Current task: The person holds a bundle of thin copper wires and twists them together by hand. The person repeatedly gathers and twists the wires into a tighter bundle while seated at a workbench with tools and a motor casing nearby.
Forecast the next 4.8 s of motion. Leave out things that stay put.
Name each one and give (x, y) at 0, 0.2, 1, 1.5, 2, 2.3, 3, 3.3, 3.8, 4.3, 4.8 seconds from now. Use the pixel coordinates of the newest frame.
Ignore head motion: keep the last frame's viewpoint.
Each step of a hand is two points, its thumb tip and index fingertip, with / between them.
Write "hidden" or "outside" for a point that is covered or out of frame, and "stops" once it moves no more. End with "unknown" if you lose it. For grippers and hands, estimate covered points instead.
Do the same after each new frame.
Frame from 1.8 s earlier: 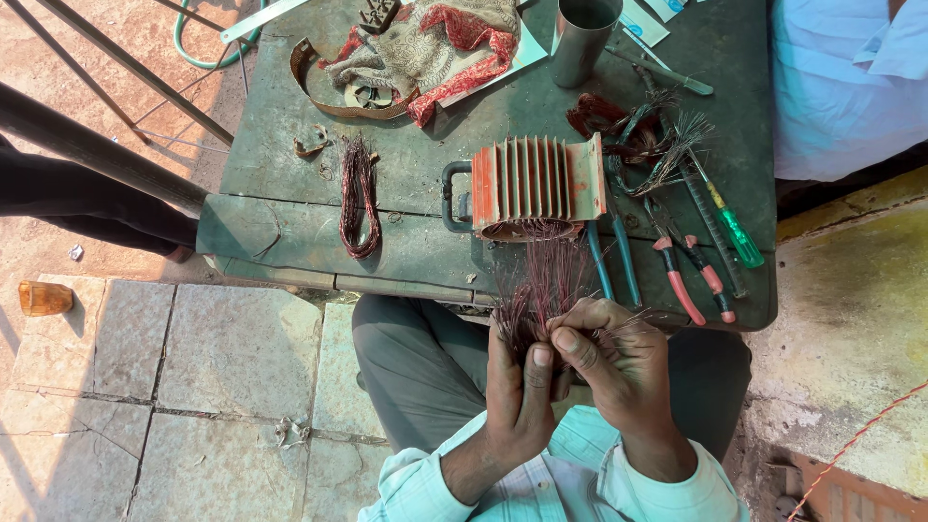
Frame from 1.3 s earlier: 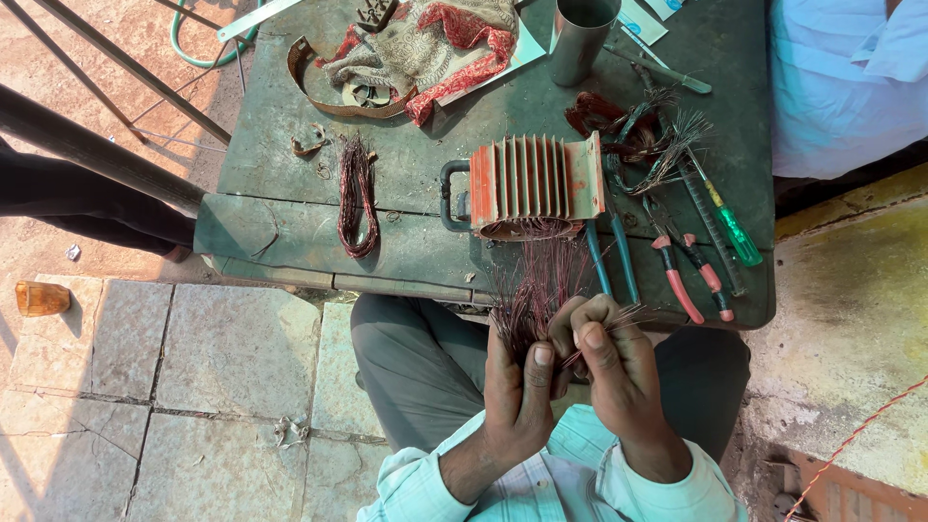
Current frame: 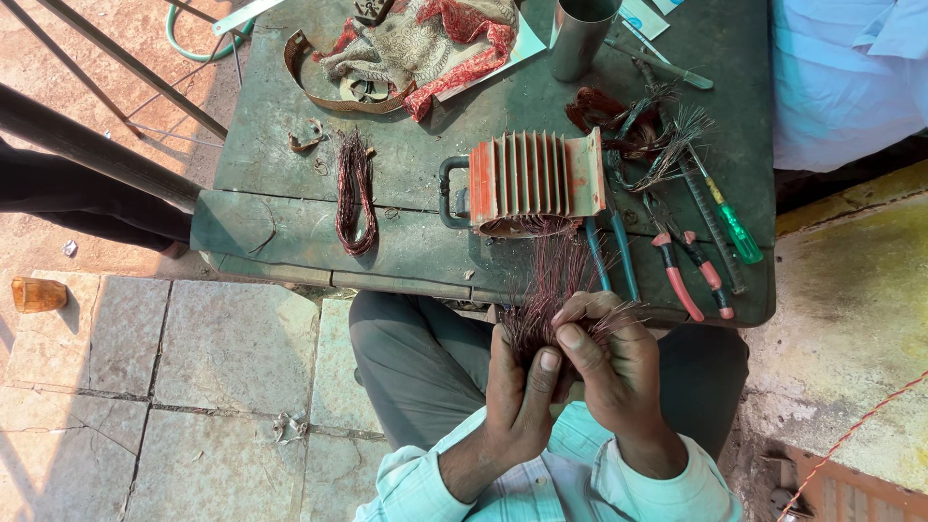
left hand: (550, 352)/(551, 324) (551, 350)/(553, 330) (545, 350)/(551, 336) (542, 355)/(547, 334) (535, 352)/(540, 328) (544, 359)/(546, 345) (534, 355)/(541, 337) (537, 358)/(551, 333) (538, 353)/(547, 326) (543, 355)/(553, 345) (537, 354)/(553, 344)
right hand: (569, 329)/(564, 318) (600, 330)/(590, 325) (605, 326)/(597, 321) (561, 332)/(556, 327) (593, 334)/(581, 344) (558, 340)/(555, 328) (562, 338)/(559, 331) (559, 343)/(556, 335) (570, 334)/(568, 332) (567, 339)/(560, 321) (567, 340)/(563, 328)

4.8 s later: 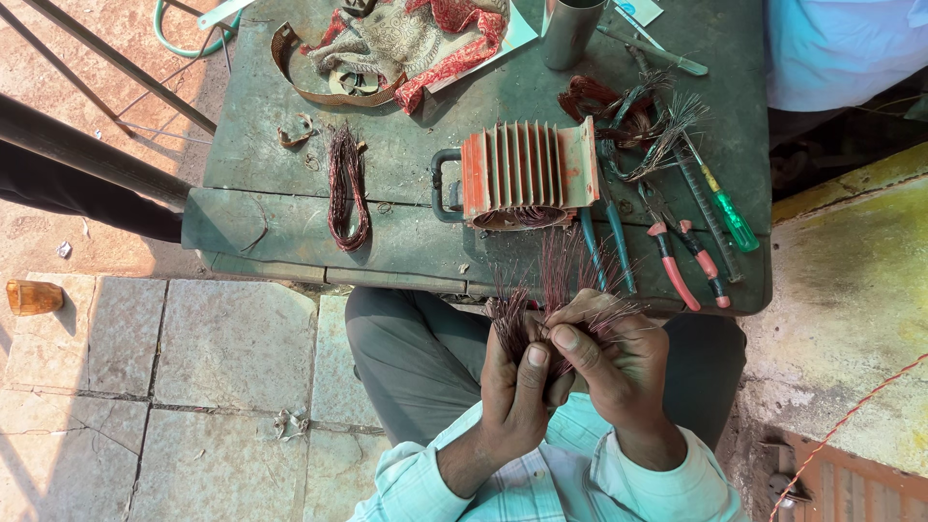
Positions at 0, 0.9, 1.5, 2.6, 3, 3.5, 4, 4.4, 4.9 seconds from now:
left hand: (534, 346)/(550, 336) (536, 351)/(549, 325) (538, 350)/(541, 338) (544, 358)/(543, 333) (539, 356)/(542, 342) (524, 351)/(539, 343) (534, 357)/(548, 340) (518, 340)/(527, 322) (529, 344)/(538, 324)
right hand: (564, 332)/(560, 321) (555, 340)/(548, 330) (561, 340)/(560, 327) (548, 340)/(544, 335) (556, 335)/(550, 328) (559, 338)/(569, 323) (554, 330)/(554, 314) (588, 319)/(574, 314) (549, 340)/(546, 328)

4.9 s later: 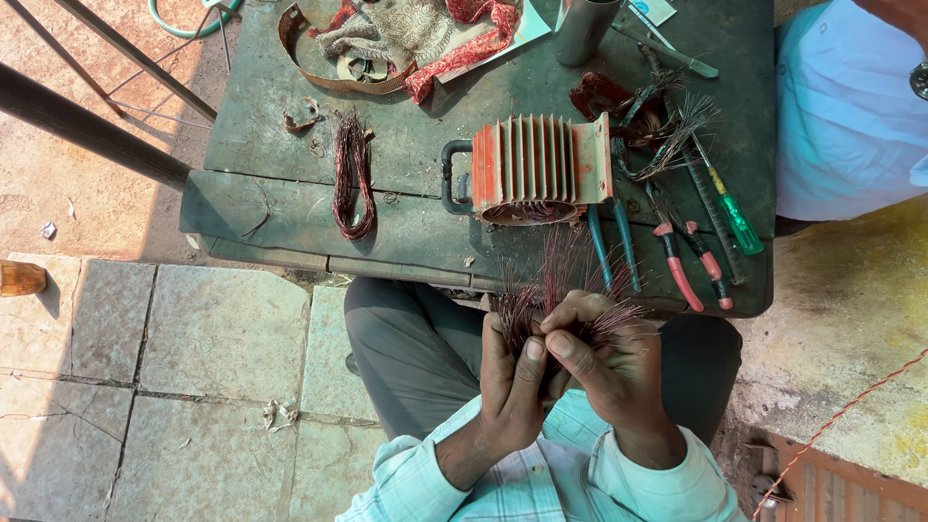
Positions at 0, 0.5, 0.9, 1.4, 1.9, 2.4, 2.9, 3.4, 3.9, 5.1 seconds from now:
left hand: (535, 342)/(544, 322) (527, 343)/(536, 327) (526, 343)/(533, 330) (531, 345)/(545, 324) (538, 344)/(553, 321) (530, 337)/(547, 316) (531, 337)/(549, 323) (530, 341)/(541, 316) (535, 343)/(540, 330) (539, 350)/(548, 345)
right hand: (557, 338)/(554, 326) (576, 328)/(562, 318) (564, 334)/(562, 318) (560, 333)/(555, 326) (557, 331)/(557, 328) (557, 333)/(557, 326) (556, 334)/(557, 325) (556, 334)/(554, 327) (572, 332)/(568, 312) (562, 333)/(561, 328)

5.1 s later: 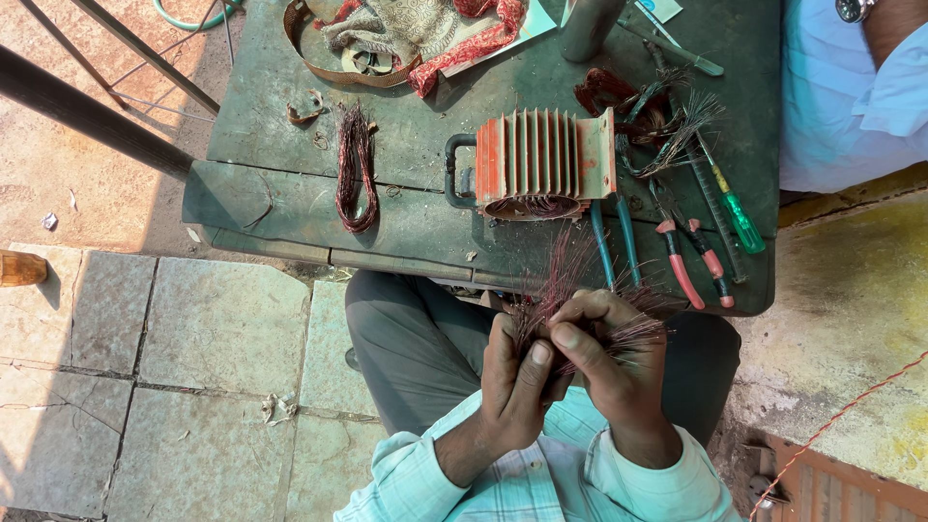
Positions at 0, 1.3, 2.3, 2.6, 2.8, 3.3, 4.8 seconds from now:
left hand: (539, 344)/(548, 338) (520, 342)/(533, 330) (532, 347)/(531, 342) (522, 340)/(524, 330) (518, 342)/(532, 331) (509, 338)/(524, 320) (517, 332)/(523, 312)
right hand: (563, 327)/(561, 321) (560, 336)/(549, 311) (554, 333)/(552, 326) (590, 324)/(581, 321) (582, 318)/(572, 310) (557, 325)/(549, 318) (559, 325)/(557, 313)

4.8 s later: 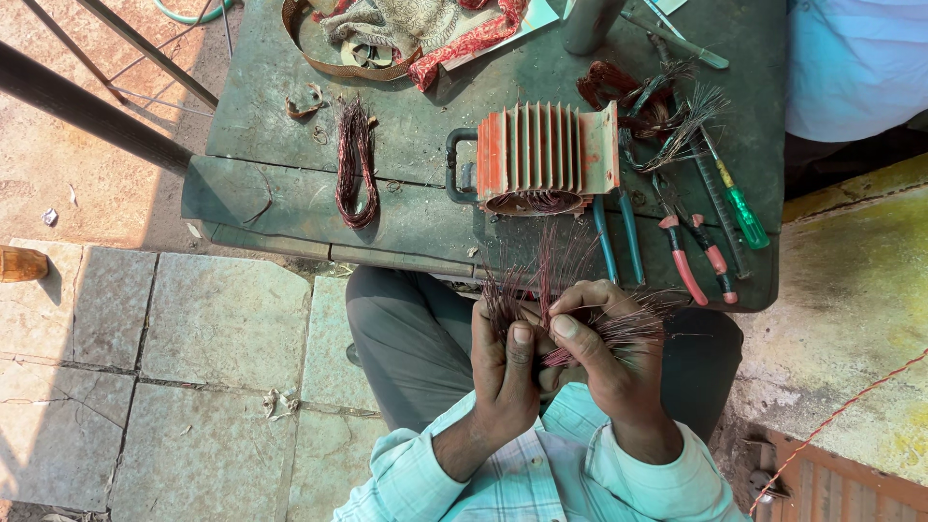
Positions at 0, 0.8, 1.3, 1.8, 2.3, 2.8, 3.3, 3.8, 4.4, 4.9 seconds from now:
left hand: (520, 329)/(526, 308) (512, 330)/(517, 319) (527, 338)/(532, 331) (536, 337)/(533, 323) (541, 339)/(535, 325) (523, 335)/(529, 323) (536, 340)/(531, 330) (531, 337)/(532, 330) (523, 337)/(528, 323) (532, 341)/(534, 329)
right hand: (562, 322)/(561, 310) (570, 326)/(557, 330) (548, 329)/(545, 321) (552, 332)/(554, 309) (552, 320)/(557, 304) (566, 318)/(566, 301) (552, 319)/(557, 310) (558, 320)/(560, 309) (542, 329)/(537, 310) (549, 328)/(543, 320)

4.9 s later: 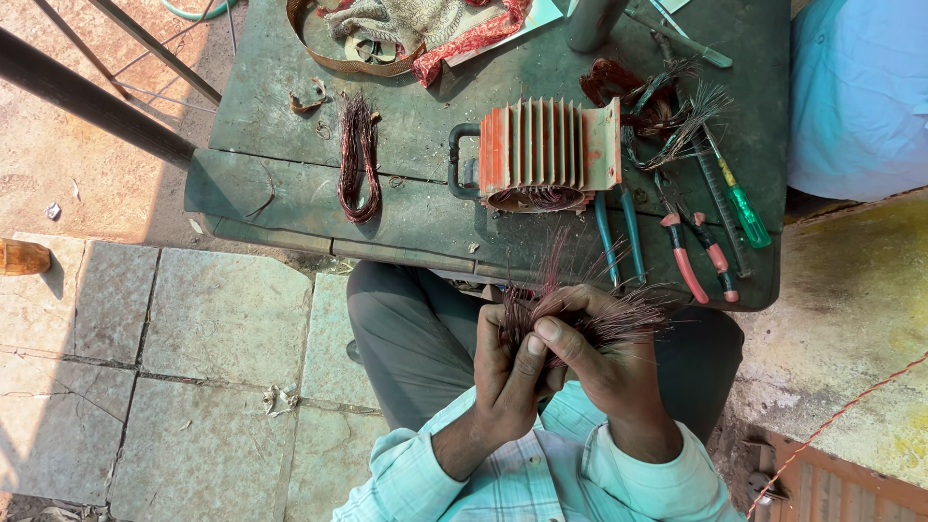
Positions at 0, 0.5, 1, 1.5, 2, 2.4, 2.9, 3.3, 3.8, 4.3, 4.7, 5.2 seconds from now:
left hand: (534, 339)/(536, 327) (531, 336)/(540, 320) (537, 338)/(533, 326) (523, 335)/(524, 324) (522, 333)/(522, 326) (529, 339)/(531, 332) (522, 334)/(524, 325) (525, 331)/(530, 322) (524, 341)/(531, 329) (530, 332)/(531, 317) (514, 335)/(523, 319) (519, 334)/(522, 327)
right hand: (551, 326)/(545, 318) (558, 320)/(554, 310) (546, 330)/(542, 309) (570, 316)/(559, 315) (564, 351)/(555, 307) (560, 316)/(557, 307) (580, 313)/(570, 306) (553, 348)/(558, 298) (559, 324)/(555, 315) (560, 317)/(553, 293) (581, 315)/(571, 324) (554, 327)/(542, 303)

